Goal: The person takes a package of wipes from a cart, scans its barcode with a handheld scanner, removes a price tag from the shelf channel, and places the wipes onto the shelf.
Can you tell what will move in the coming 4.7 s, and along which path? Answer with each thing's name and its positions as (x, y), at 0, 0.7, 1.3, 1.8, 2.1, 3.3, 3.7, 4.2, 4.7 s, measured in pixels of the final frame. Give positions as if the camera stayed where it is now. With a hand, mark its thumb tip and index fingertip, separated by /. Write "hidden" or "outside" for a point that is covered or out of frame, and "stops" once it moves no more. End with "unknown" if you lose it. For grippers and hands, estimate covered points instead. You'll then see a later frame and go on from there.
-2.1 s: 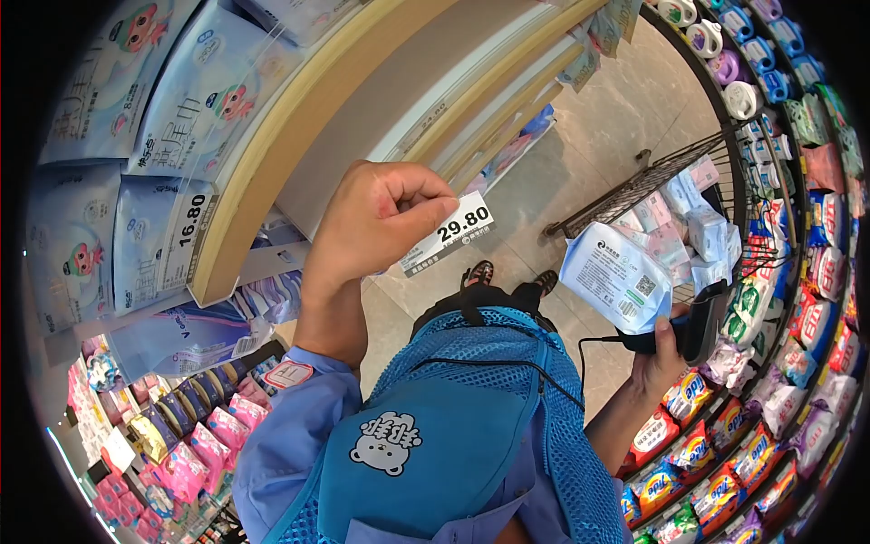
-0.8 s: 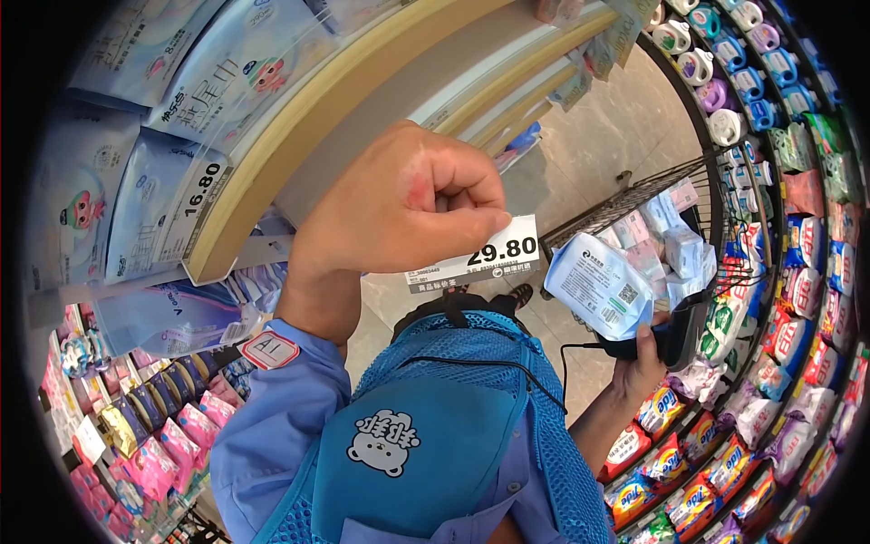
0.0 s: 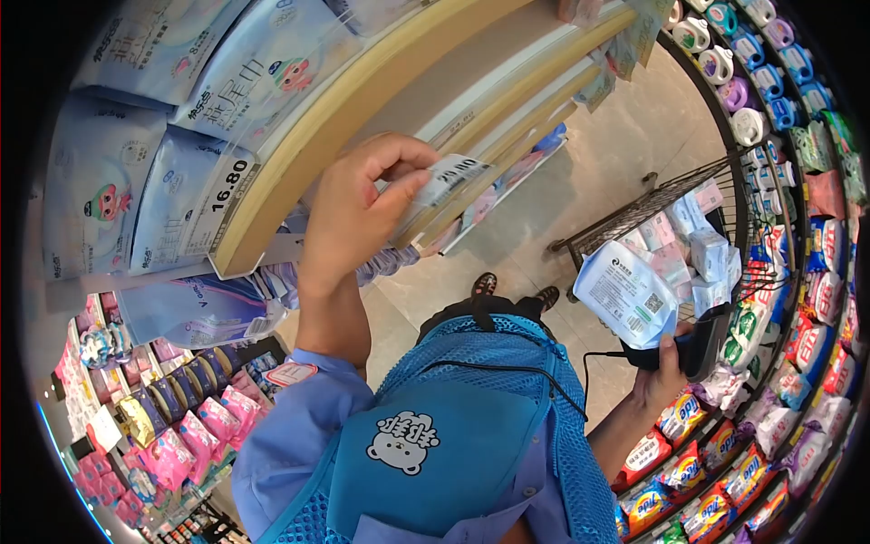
white 29.80 price tag: (446, 182) (394, 172) (401, 170) (404, 176) (415, 181) (395, 178) (418, 188) hidden hidden
light blue wipes package: (625, 294) (623, 294) (626, 294) (629, 294) (628, 295) (635, 292) (639, 291) stops
black handheld barcode scanner: (697, 345) (695, 342) (699, 342) (701, 342) (700, 342) (703, 339) (707, 338) stops
left hand: (430, 178)/(433, 174) (373, 176)/(369, 166) (379, 177)/(380, 166) (391, 180)/(395, 171) (401, 185)/(406, 174) (390, 181)/(386, 176) (406, 197)/(399, 191) (412, 208)/(411, 201) (397, 203)/(399, 199)

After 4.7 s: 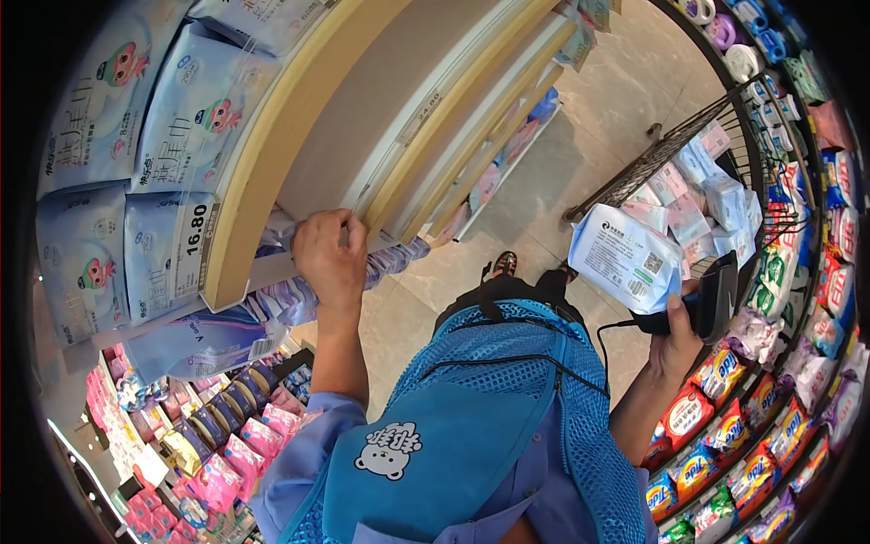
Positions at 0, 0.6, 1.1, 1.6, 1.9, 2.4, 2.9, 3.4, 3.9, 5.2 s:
white 29.80 price tag: hidden hidden hidden hidden hidden hidden (403, 174) (390, 175) (377, 177) (400, 207)
light blue wipes package: (625, 258) (634, 256) (637, 253) (643, 249) (647, 247) (654, 244) stops
black handheld barcode scanner: (711, 301) (719, 297) (721, 294) (726, 290) (729, 286) (732, 282) stops
left hand: (350, 218)/(348, 216) (357, 215)/(356, 215) (364, 215)/(363, 214) (373, 211)/(370, 211) (375, 206)/(376, 207) (382, 203)/(384, 203) (388, 201)/(389, 201) (399, 195)/(398, 194) (376, 186)/(368, 193) (400, 210)/(398, 198)
right hand: (672, 301)/(692, 282) (681, 296)/(700, 277) (682, 294)/(702, 275) (689, 288)/(706, 269) (691, 287)/(710, 267) (696, 281)/(715, 262) (697, 282)/(717, 262) (700, 283)/(718, 263) (701, 280)/(717, 264) (698, 278)/(719, 256)

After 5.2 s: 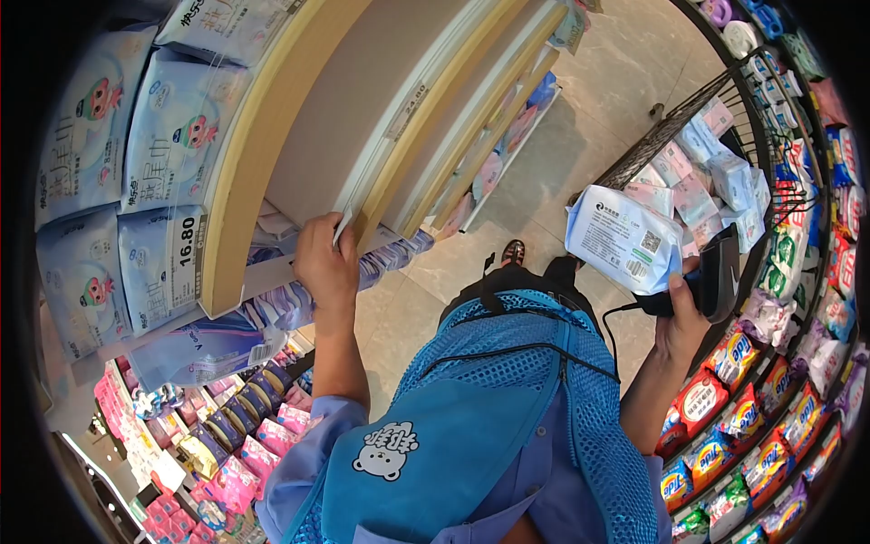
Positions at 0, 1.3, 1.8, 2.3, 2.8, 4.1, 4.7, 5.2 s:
white 29.80 price tag: (343, 226) (338, 222) (342, 221) (341, 224) (345, 224) (325, 230) (354, 230) (339, 223)

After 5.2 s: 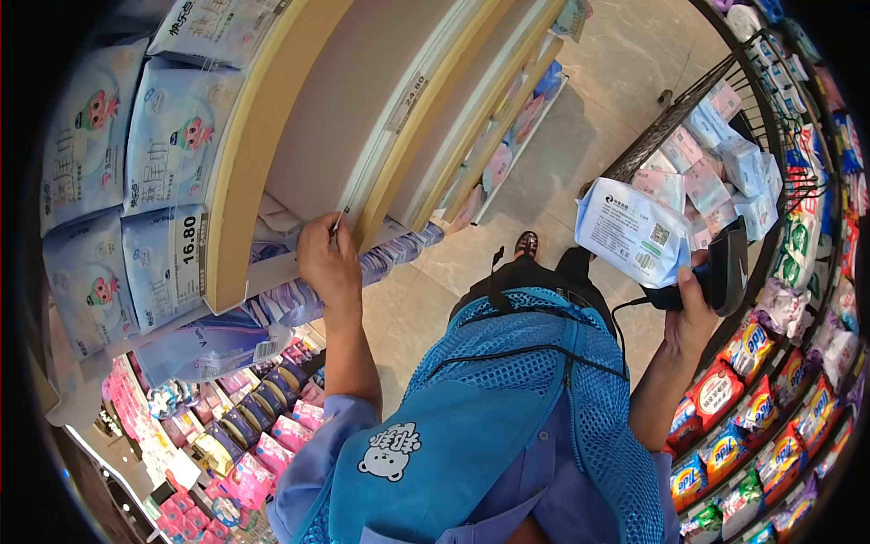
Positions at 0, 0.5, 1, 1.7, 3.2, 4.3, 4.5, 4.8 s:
white 29.80 price tag: (339, 222) (356, 220) (342, 200) (348, 207) (384, 234) (347, 228) stops
light blue wipes package: (633, 233) (633, 233) (630, 231) (629, 229) (630, 229) (679, 241) (720, 230) (693, 200)
black handheld barcode scanner: (723, 271) (723, 271) (721, 271) (722, 266) (720, 262) (747, 309) (772, 302) (742, 257)
left hand: (344, 226)/(337, 219) (348, 226)/(342, 219) (348, 212)/(340, 203) (350, 208)/(345, 199) (365, 250)/(365, 238) (340, 240)/(334, 232) stops
right hand: (682, 271)/(705, 249) (681, 273)/(705, 251) (678, 275)/(702, 249) (680, 267)/(701, 246) (677, 264)/(700, 241) (717, 296)/(739, 285) (750, 283)/(761, 276) (720, 253)/(729, 241)

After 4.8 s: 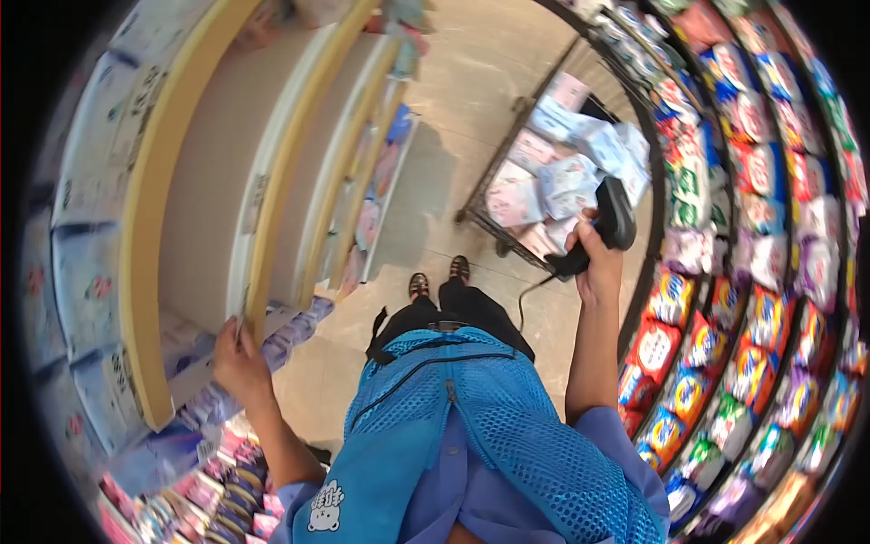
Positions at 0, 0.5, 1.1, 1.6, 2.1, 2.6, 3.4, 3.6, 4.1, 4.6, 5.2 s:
black handheld barcode scanner: (609, 218) (484, 215) (238, 269) (208, 306) (206, 337) (207, 310) (200, 297) (204, 292) (194, 318) (192, 344) (189, 337)
left hand: (240, 328)/(233, 321) (241, 325)/(234, 323) (233, 312)/(227, 308) (235, 326)/(232, 325) (224, 324)/(218, 320) (239, 321)/(235, 309) (220, 338)/(218, 333) (221, 339)/(219, 337) (224, 346)/(216, 340) stops
right hand: (585, 223)/(592, 209) (469, 257)/(461, 218) (261, 283)/(245, 257) (245, 309)/(221, 282) (221, 326)/(222, 315) (221, 306)/(212, 293) (233, 300)/(208, 280) (229, 290)/(214, 276) (218, 308)/(209, 302) (212, 327)/(207, 324) (197, 313)/(196, 313)

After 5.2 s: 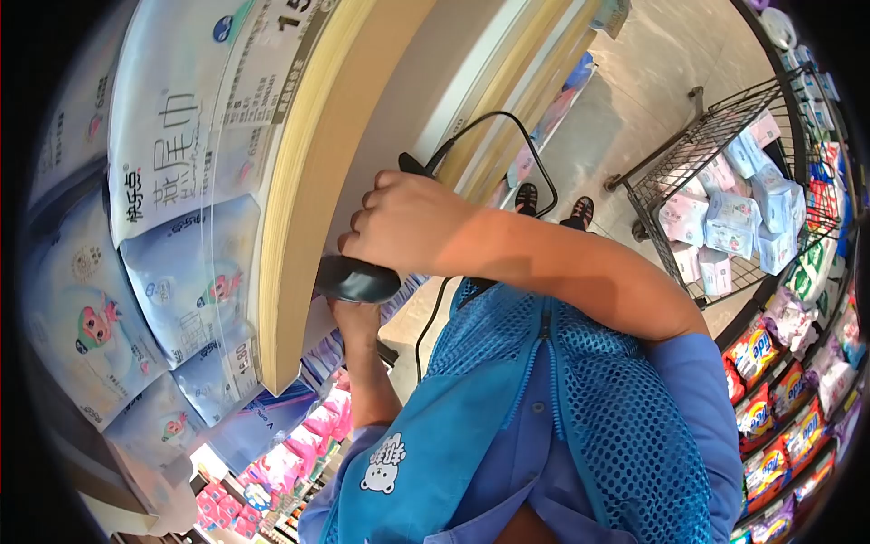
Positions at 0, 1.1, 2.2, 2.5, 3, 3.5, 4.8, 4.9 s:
black handheld barcode scanner: (357, 276) (357, 270) (604, 437) (547, 406) (589, 325) (564, 311) (486, 385) (499, 381)
right hand: (378, 248)/(374, 246) (386, 252)/(385, 244) (627, 398)/(556, 422) (587, 369)/(515, 375) (506, 373)/(468, 347) (497, 389)/(452, 367) (492, 393)/(455, 336) (497, 348)/(466, 297)

